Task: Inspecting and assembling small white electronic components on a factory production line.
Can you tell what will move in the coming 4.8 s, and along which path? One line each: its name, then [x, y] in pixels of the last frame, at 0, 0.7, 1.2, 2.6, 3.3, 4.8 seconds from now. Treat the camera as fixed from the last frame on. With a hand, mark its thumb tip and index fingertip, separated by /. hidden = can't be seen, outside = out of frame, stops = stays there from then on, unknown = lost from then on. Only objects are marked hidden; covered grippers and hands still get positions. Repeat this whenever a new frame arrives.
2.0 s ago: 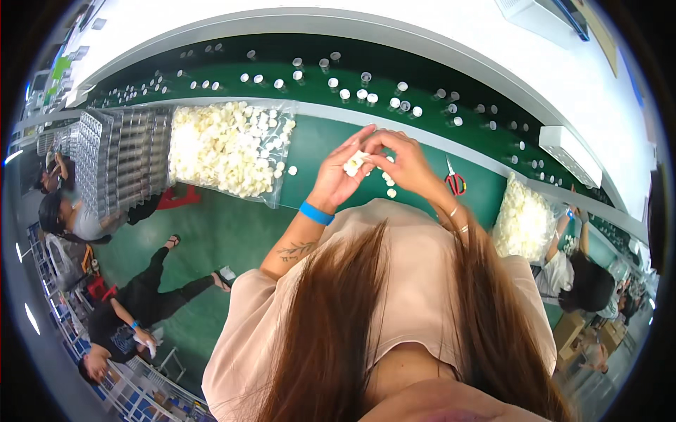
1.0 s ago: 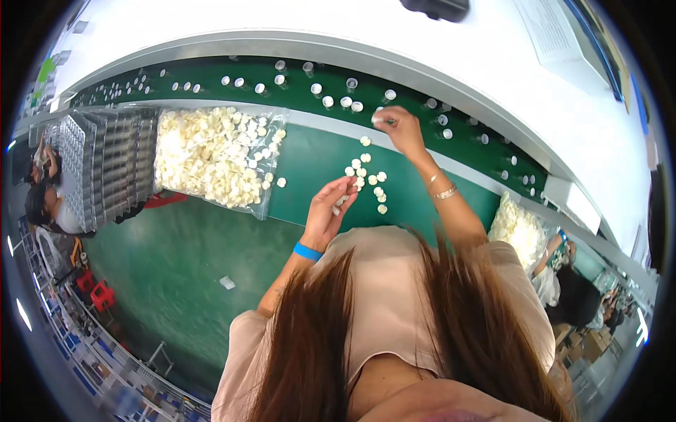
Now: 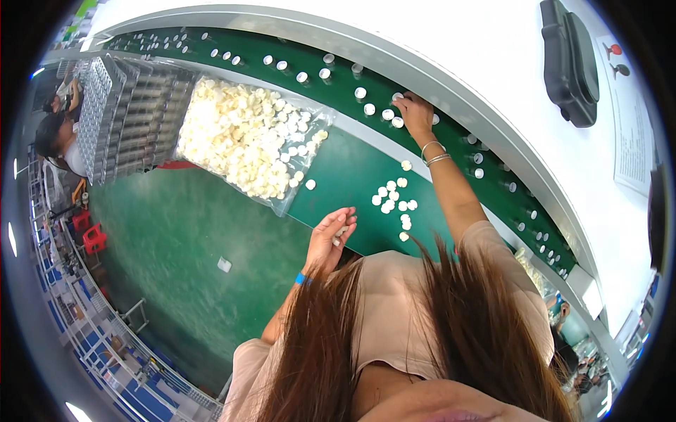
first handful of white caps: [339, 234] [347, 203] [390, 221] [342, 204] [328, 212] [343, 219]
small white cap: [397, 98] [366, 82] stops
small white cap: hidden hidden hidden [387, 147] [392, 122] [387, 178]
left hand: [341, 217]/[347, 210] [339, 194]/[355, 180] [393, 209]/[411, 196] [348, 188]/[353, 181] [332, 198]/[337, 190] [347, 205]/[356, 199]
right hand: [398, 106]/[401, 102] [385, 127]/[383, 118] [409, 215]/[406, 206] [390, 153]/[392, 136] [395, 127]/[398, 121] [379, 171]/[384, 166]

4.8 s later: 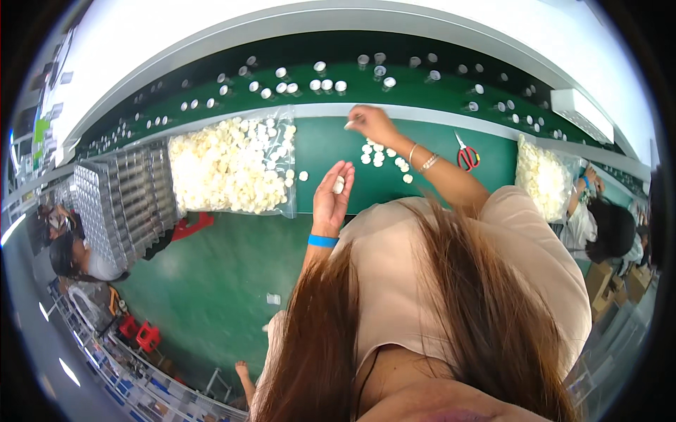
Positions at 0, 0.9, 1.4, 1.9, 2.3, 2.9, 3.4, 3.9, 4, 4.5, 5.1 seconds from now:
first handful of white caps: [339, 185] [364, 152] [357, 152] [332, 175] [332, 174] [333, 173] [342, 175] [371, 171] [383, 173] hidden hidden
small white cap: [350, 124] [380, 119] [343, 112] [353, 65] [347, 67] [336, 68] [323, 69] stops
small white cap: hidden hidden hidden hidden hidden hidden [366, 129] [387, 170] [397, 169] [442, 105] [384, 69]
left hand: [336, 170]/[342, 163] [363, 134]/[370, 130] [353, 131]/[359, 126] [326, 159]/[332, 154] [324, 160]/[330, 155] [328, 156]/[334, 151] [338, 158]/[342, 151] [382, 162]/[384, 155] [389, 163]/[391, 157] [403, 196]/[407, 196] [378, 187]/[383, 186]
right hand: [351, 131]/[353, 125] [376, 137]/[373, 119] [366, 128]/[360, 116] [361, 75]/[365, 68] [356, 77]/[361, 70] [351, 79]/[352, 76] [369, 136]/[371, 131] [394, 175]/[384, 158] [399, 178]/[390, 160] [436, 110]/[438, 101] [385, 75]/[383, 67]

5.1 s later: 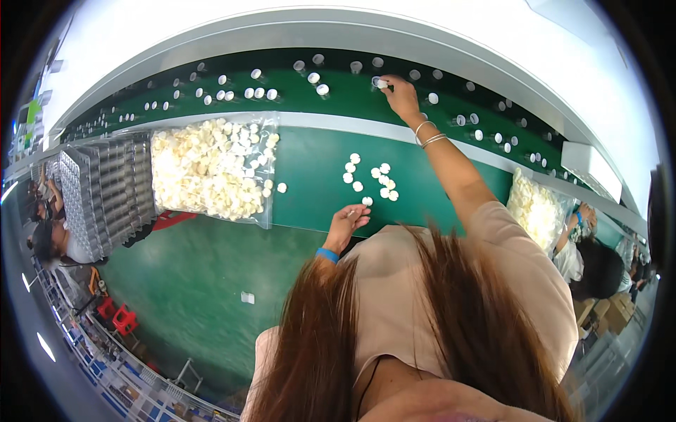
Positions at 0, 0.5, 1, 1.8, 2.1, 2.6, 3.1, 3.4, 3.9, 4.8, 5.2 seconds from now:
first handful of white caps: hidden [333, 216] [330, 213] [330, 182] [351, 156] [392, 176] [397, 172] hidden hidden hidden hidden
small white cap: [381, 83] [377, 81] [371, 81] [361, 76] [329, 75] stops
small white cap: hidden hidden hidden hidden hidden [405, 166] [413, 152] [435, 142] [415, 122] [365, 100] [363, 100]
small clear vial: [405, 109] [405, 109] [405, 109] [405, 109] [405, 109] [405, 109] [405, 109] [405, 109] [374, 99] hidden hidden
left hand: [358, 208]/[364, 206] [339, 209]/[345, 207] [335, 207]/[342, 205] [324, 168]/[337, 162] [340, 137]/[361, 128] [394, 160]/[399, 157] [399, 152]/[404, 147] [388, 129]/[377, 124] [372, 108]/[373, 94] [350, 172]/[343, 162] [348, 175]/[342, 166]
right hand: [382, 90]/[382, 80] [374, 84]/[373, 78] [371, 85]/[368, 82] [363, 89]/[360, 83] [366, 151]/[362, 139] [412, 163]/[409, 156] [413, 158]/[414, 150] [432, 149]/[434, 136] [414, 130]/[417, 117] [364, 108]/[368, 97] [359, 108]/[365, 97]

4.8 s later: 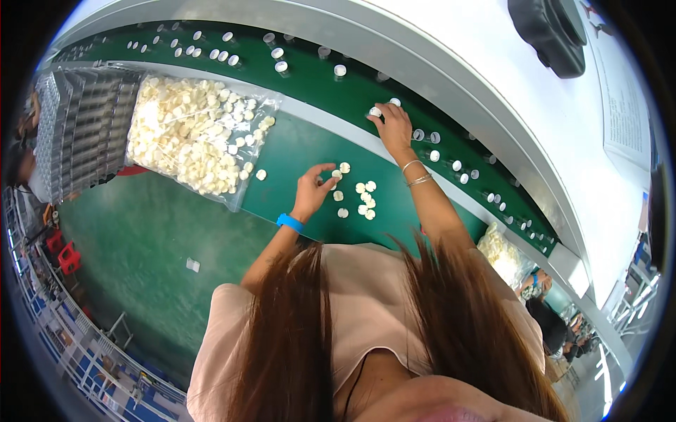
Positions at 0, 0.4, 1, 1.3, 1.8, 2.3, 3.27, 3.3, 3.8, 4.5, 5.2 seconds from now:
small white cap: [375, 112] [372, 111] [364, 109] [362, 97] hidden hidden hidden hidden hidden hidden hidden
small white cap: hidden hidden hidden [319, 168] [349, 162] [377, 171] hidden hidden hidden hidden hidden
small silvery vial: hidden hidden hidden hidden [333, 89] [333, 89] hidden hidden hidden hidden [304, 74]
left hand: [336, 180]/[332, 168] [334, 183]/[330, 172] [331, 181]/[329, 171] [307, 149]/[328, 148] [325, 142]/[359, 139] [370, 167]/[373, 161] [315, 85]/[315, 76] [317, 86]/[318, 77] [314, 92]/[319, 80] [306, 79]/[303, 76] [302, 80]/[298, 74]
right hand: [370, 119]/[378, 110] [366, 117]/[375, 109] [363, 122]/[362, 113] [360, 116]/[359, 107] [354, 170]/[353, 158] [380, 181]/[380, 171] [376, 120]/[384, 113] [379, 121]/[387, 113] [375, 121]/[382, 115] [360, 112]/[366, 108] [366, 119]/[369, 113]

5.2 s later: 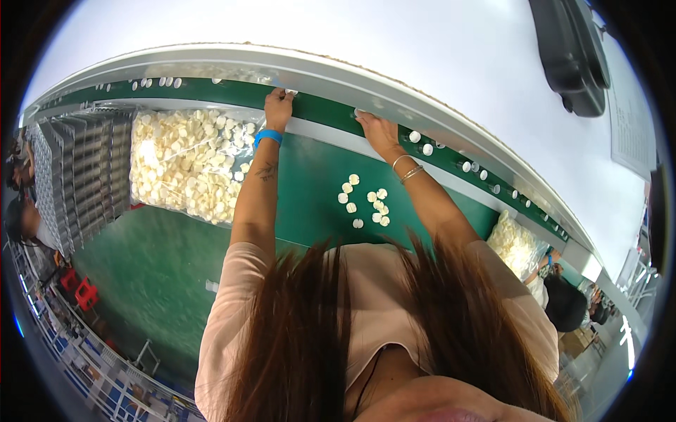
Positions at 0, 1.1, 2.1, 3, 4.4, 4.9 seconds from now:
small silvery vial: [288, 93] [308, 84] hidden hidden hidden hidden
second handful of white caps: hidden [349, 196] [340, 207] [347, 218] [265, 185] [274, 179]
small white cap: hidden hidden hidden [381, 207] [326, 95] [320, 93]
left hand: [287, 99]/[282, 94] [351, 203]/[350, 193] [339, 198]/[345, 197] [355, 223]/[358, 219] [271, 179]/[273, 173] [274, 175]/[275, 167]
right hand: [358, 126]/[359, 119] [375, 196]/[371, 187] [397, 229]/[401, 218] [386, 205]/[384, 198] [331, 97]/[337, 89] [340, 102]/[345, 99]

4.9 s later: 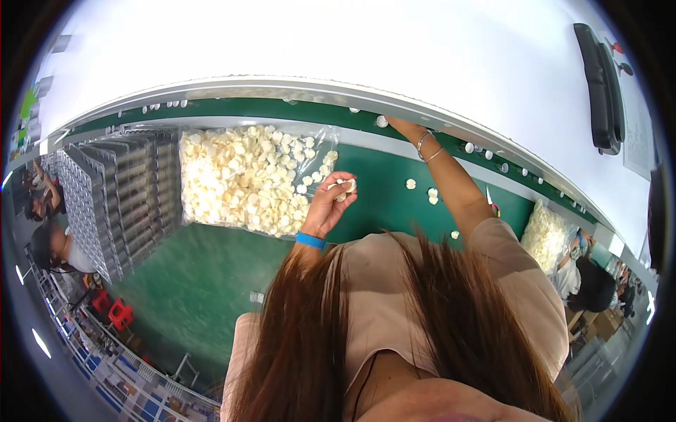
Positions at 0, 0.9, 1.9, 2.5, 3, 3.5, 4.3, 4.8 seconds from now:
second handful of white caps: [343, 189] [334, 160] [365, 169] [334, 191] [336, 189] [345, 178] [390, 187] [389, 195]
small white cap: hidden hidden [387, 176] hidden hidden [389, 116] hidden hidden
left hand: [343, 185]/[343, 178] [338, 162]/[334, 145] [380, 166]/[384, 164] [344, 180]/[346, 174] [345, 182]/[348, 176] [345, 162]/[356, 152] [395, 170]/[408, 160] [400, 179]/[406, 171]
right hand: [383, 109]/[387, 106] [352, 109]/[352, 103] [392, 181]/[392, 174] [399, 123]/[406, 120] [394, 120]/[401, 116] [386, 124]/[388, 113] [401, 189]/[407, 176] [413, 192]/[415, 188]

